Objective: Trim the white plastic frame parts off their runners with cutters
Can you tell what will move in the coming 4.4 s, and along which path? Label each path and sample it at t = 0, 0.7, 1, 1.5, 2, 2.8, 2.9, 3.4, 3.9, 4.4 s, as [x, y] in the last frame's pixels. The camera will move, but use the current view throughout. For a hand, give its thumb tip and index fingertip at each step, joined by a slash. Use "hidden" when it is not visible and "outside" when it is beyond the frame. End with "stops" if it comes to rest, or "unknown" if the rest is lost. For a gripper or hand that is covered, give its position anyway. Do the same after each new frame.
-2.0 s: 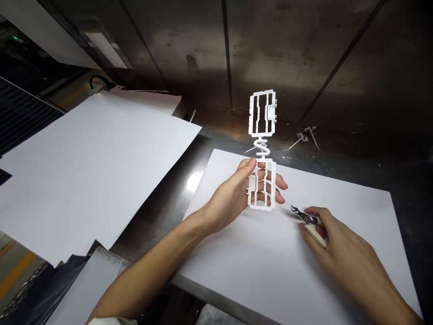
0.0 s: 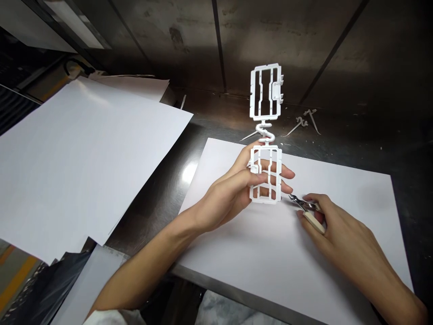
cutters with cream handles: [308, 211] [322, 216] [317, 222] [318, 225] [319, 228] [315, 229] [315, 229] [340, 222] [329, 204] [324, 205]
white plastic frame: [265, 174] [281, 191] [283, 198] [281, 201] [280, 204] [281, 207] [281, 207] [265, 211] [268, 212] [272, 214]
white plastic frame: [266, 92] [346, 146] [358, 170] [360, 178] [356, 185] [346, 189] [345, 189] [316, 181] [316, 181] [304, 166]
white S-shaped plastic runner: [265, 133] [303, 175] [309, 190] [309, 195] [308, 199] [306, 202] [305, 201] [299, 185] [299, 185] [285, 172]
left hand: [270, 176]/[278, 148] [297, 199]/[293, 201] [296, 211]/[293, 216] [296, 206]/[293, 218] [295, 207]/[293, 219] [295, 216]/[290, 224] [295, 214]/[291, 224] [277, 223]/[263, 222] [286, 200]/[297, 195] [278, 189]/[293, 185]
right hand: [303, 215]/[305, 204] [303, 213]/[314, 230] [299, 220]/[310, 235] [300, 224]/[309, 239] [300, 225]/[314, 243] [295, 227]/[310, 250] [294, 226]/[308, 249] [314, 220]/[339, 244] [318, 203]/[310, 191] [309, 202]/[303, 196]

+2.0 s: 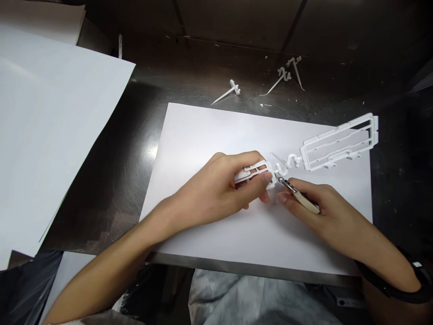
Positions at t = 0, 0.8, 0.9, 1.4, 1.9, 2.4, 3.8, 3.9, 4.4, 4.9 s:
cutters with cream handles: [298, 194] [295, 196] [294, 196] [320, 186] [309, 169] [303, 171] [363, 152] [362, 152] [328, 170] [304, 187]
white plastic frame: [254, 174] [255, 178] [255, 178] [237, 186] [241, 187] [246, 188] [246, 188] [246, 188] hidden hidden
white plastic frame: [340, 143] [329, 149] [327, 149] [296, 145] [296, 145] [284, 129] [253, 154] [252, 153] [254, 161] [257, 168]
white S-shaped plastic runner: [288, 164] [285, 168] [285, 168] [278, 150] [278, 150] [261, 137] [262, 103] [260, 102] [285, 125] [299, 149]
left hand: [273, 177]/[271, 190] [273, 186]/[268, 196] [274, 184]/[269, 195] [254, 197]/[240, 198] [264, 170]/[277, 163] [255, 159]/[272, 153] [247, 120]/[272, 136] [240, 116]/[273, 133] [279, 154]/[274, 165] [289, 171]/[279, 185]
right hand: [279, 195]/[293, 210] [275, 197]/[289, 217] [273, 197]/[287, 216] [293, 187]/[316, 207] [298, 169]/[290, 157] [288, 169]/[283, 163] [328, 155]/[315, 168] [325, 156]/[313, 170] [298, 173]/[296, 184] [284, 186]/[287, 194]

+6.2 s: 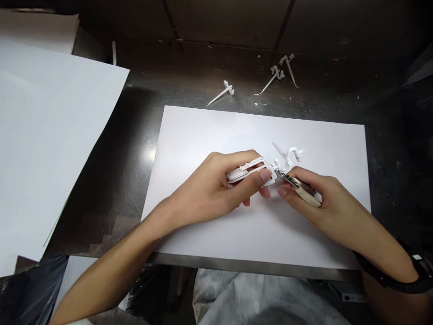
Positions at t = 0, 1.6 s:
white S-shaped plastic runner: [289, 157] [297, 152]
left hand: [279, 175]/[274, 193] [270, 179]/[265, 195]
right hand: [280, 190]/[286, 196] [273, 187]/[293, 206]

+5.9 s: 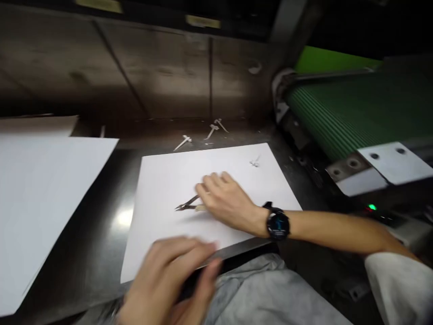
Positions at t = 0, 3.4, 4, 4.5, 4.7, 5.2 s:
cutters with cream handles: [191, 205] hidden [203, 188] [205, 188] [204, 189] [209, 189]
left hand: [227, 254]/[233, 238] [274, 195]/[286, 190] [278, 203]/[284, 195] [285, 193]/[292, 200] [278, 198]/[290, 199] [282, 217]/[293, 201]

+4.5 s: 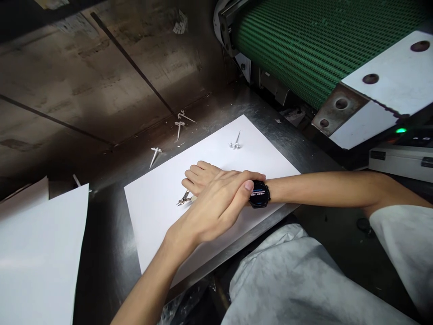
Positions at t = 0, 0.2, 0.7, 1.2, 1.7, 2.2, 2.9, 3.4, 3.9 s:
cutters with cream handles: [186, 198] [186, 198] [188, 198] [190, 197] [189, 197] [210, 179] [237, 157] [233, 147] [227, 147]
left hand: [255, 184]/[271, 183] [252, 189]/[270, 183] [263, 208]/[273, 183] [260, 190]/[274, 185] [252, 189]/[273, 184] [248, 188]/[270, 183] [223, 211]/[232, 210] [227, 223]/[225, 193] [227, 225]/[227, 195]

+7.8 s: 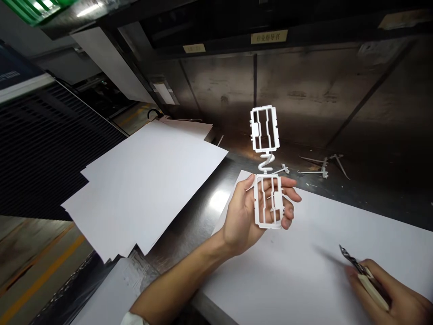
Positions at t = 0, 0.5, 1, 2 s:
pair of white frames on a runner: [267, 166] [285, 183] [302, 186] [315, 206]
left hand: [257, 173]/[296, 186] [265, 187]/[316, 224] [292, 195]/[322, 222] [302, 200]/[342, 222]

